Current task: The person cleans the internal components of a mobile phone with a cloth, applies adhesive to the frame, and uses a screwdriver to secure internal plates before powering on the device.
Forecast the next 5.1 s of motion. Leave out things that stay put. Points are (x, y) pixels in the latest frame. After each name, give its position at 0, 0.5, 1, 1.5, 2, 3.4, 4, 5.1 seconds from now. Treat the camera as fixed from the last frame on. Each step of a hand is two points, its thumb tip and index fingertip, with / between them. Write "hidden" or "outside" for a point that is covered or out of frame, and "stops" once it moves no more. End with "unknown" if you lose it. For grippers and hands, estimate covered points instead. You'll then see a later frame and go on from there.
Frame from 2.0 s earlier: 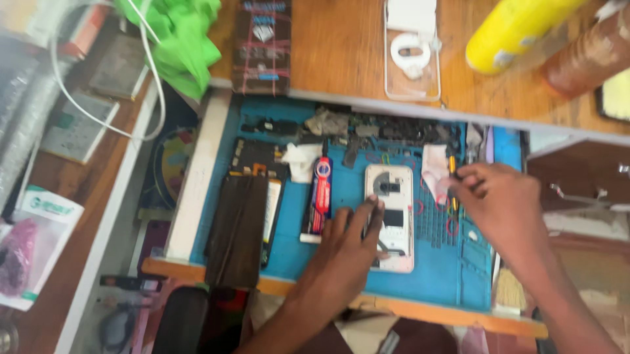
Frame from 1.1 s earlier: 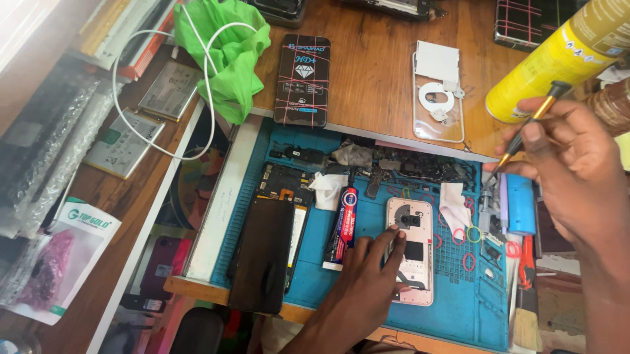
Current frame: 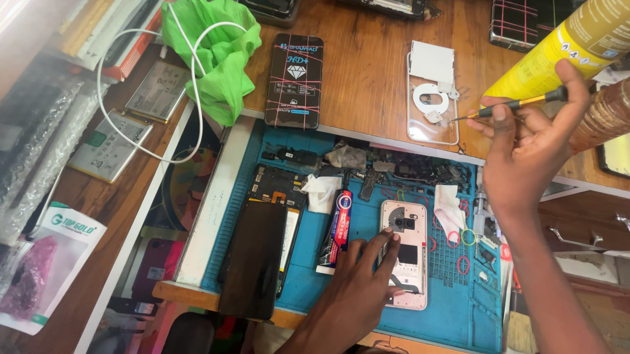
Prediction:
black and gold screwdriver: (512, 105) (514, 106) (530, 147) (483, 281) (466, 287) (463, 288) (473, 290) (468, 293)
left hand: (402, 295)/(394, 242) (401, 295)/(394, 241) (399, 294)/(393, 240) (396, 297)/(412, 266) (395, 317)/(408, 305) (396, 322)/(412, 303) (397, 323)/(401, 312) (397, 318)/(412, 301)
right hand: (500, 115)/(554, 83) (501, 115)/(558, 80) (524, 152)/(571, 116) (483, 285)/(511, 244) (468, 289)/(491, 252) (462, 289)/(487, 252) (472, 292)/(500, 256) (468, 294)/(496, 257)

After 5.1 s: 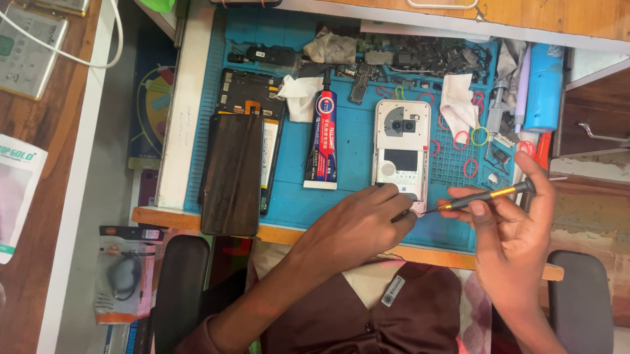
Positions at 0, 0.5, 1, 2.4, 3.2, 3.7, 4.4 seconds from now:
black and gold screwdriver: (477, 199) (472, 207) (456, 224) (458, 218) (444, 220) (441, 223) (444, 226)
left hand: (393, 230)/(411, 211) (393, 234)/(403, 219) (391, 233)/(401, 220) (389, 232)/(403, 219) (400, 225)/(394, 216) (397, 219)/(400, 211) (395, 211)/(395, 199)
right hand: (477, 199)/(518, 156) (469, 211)/(522, 168) (450, 227)/(473, 208) (448, 225)/(457, 215) (443, 227)/(464, 208) (451, 223)/(459, 211) (446, 231)/(464, 213)

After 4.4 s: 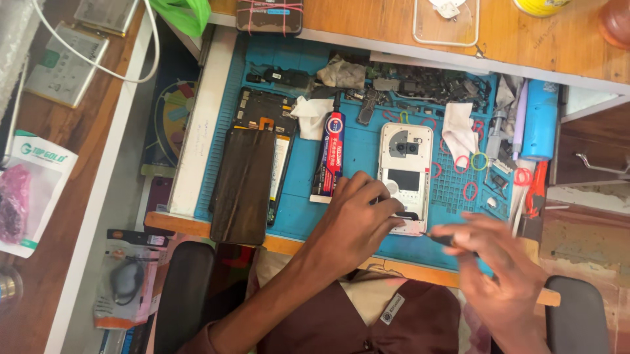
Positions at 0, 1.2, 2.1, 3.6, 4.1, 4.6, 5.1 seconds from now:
white smartphone with open back: (405, 178) (407, 180) (406, 178) (428, 210) (409, 226) (405, 233) (405, 236)
black and gold screwdriver: (445, 240) (448, 238) (449, 236) (469, 190) stops
left hand: (399, 225)/(399, 213) (400, 223)/(407, 153) (396, 221)/(409, 154) (388, 210)/(398, 172) (389, 208)/(390, 195) (389, 215)/(386, 201) (388, 215)/(386, 203)
right hand: (447, 246)/(463, 228) (449, 235)/(461, 223) (454, 235)/(463, 220) (449, 217)/(421, 182) (421, 217)/(380, 214) (412, 214)/(376, 227) (410, 217)/(367, 237)

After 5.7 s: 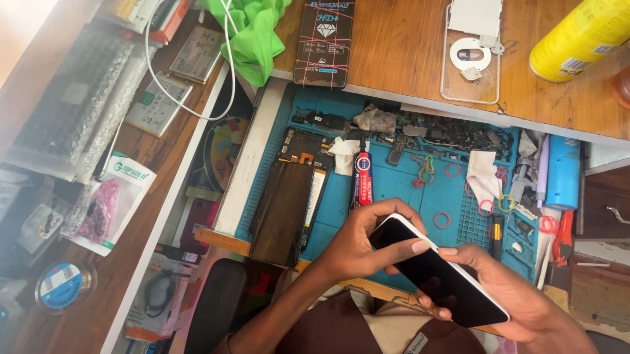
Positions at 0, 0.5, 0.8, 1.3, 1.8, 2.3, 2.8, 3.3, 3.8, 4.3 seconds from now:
white smartphone with open back: (439, 270) (440, 266) (442, 267) (443, 266) (437, 266) (434, 264) (492, 218) (521, 209) (516, 216) (449, 225)
tangle of colored rubber bands: (424, 170) (424, 170) (424, 170) (424, 170) (424, 170) (424, 170) (424, 170) (424, 170) (412, 150) (406, 147)
left hand: (423, 247)/(419, 235) (416, 243)/(421, 213) (402, 219)/(423, 207) (408, 224)/(417, 199) (410, 225)/(412, 194) (405, 222)/(410, 196) (387, 196)/(394, 185) (449, 258)/(451, 236) (398, 208)/(431, 175) (413, 212)/(413, 201)
right hand: (443, 249)/(408, 270) (445, 248)/(400, 263) (447, 246)/(397, 257) (456, 239)/(403, 241) (455, 238)/(402, 240) (454, 235)/(402, 250) (527, 207)/(464, 187) (565, 198)/(497, 172) (552, 208)/(491, 187) (429, 239)/(466, 209)

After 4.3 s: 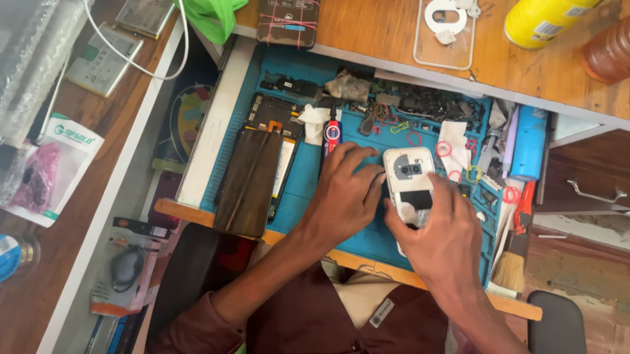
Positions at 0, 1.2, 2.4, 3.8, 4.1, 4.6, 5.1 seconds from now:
silver screwdriver: hidden hidden hidden (510, 149) (533, 62) outside outside
small gray cover plate: (446, 37) (446, 37) (456, 27) (465, 31) stops
left hand: (379, 182)/(379, 171) (365, 195)/(387, 182) stops
right hand: (393, 209)/(431, 178) (420, 192)/(439, 172) (464, 15)/outside (508, 149)/(520, 141) (549, 71)/(556, 18) (501, 6)/outside (509, 7)/outside

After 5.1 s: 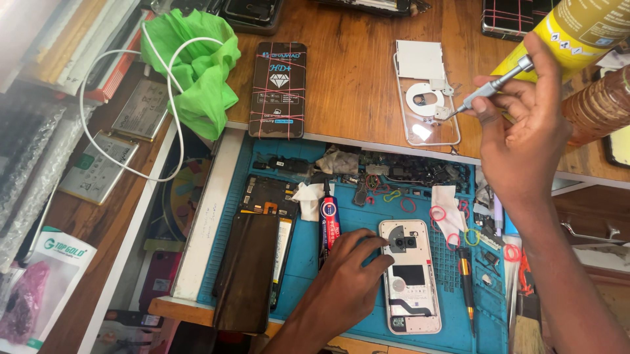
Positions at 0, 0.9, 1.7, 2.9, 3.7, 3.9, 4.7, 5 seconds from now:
silver screwdriver: (489, 88) (483, 91) (473, 67) (481, 90) (432, 236) (434, 239) (441, 242) (444, 242)
left hand: (373, 278)/(389, 262) (374, 278)/(390, 262) (372, 278)/(387, 263) (375, 273)/(391, 249) (398, 279)/(392, 262) (399, 280)/(393, 265) (397, 282)/(395, 267) (389, 279)/(394, 267)
right hand: (478, 98)/(531, 49) (471, 101)/(524, 51) (463, 81)/(517, 29) (472, 104)/(518, 50) (433, 250)/(454, 197) (437, 254)/(458, 196) (442, 255)/(466, 198) (447, 256)/(471, 200)

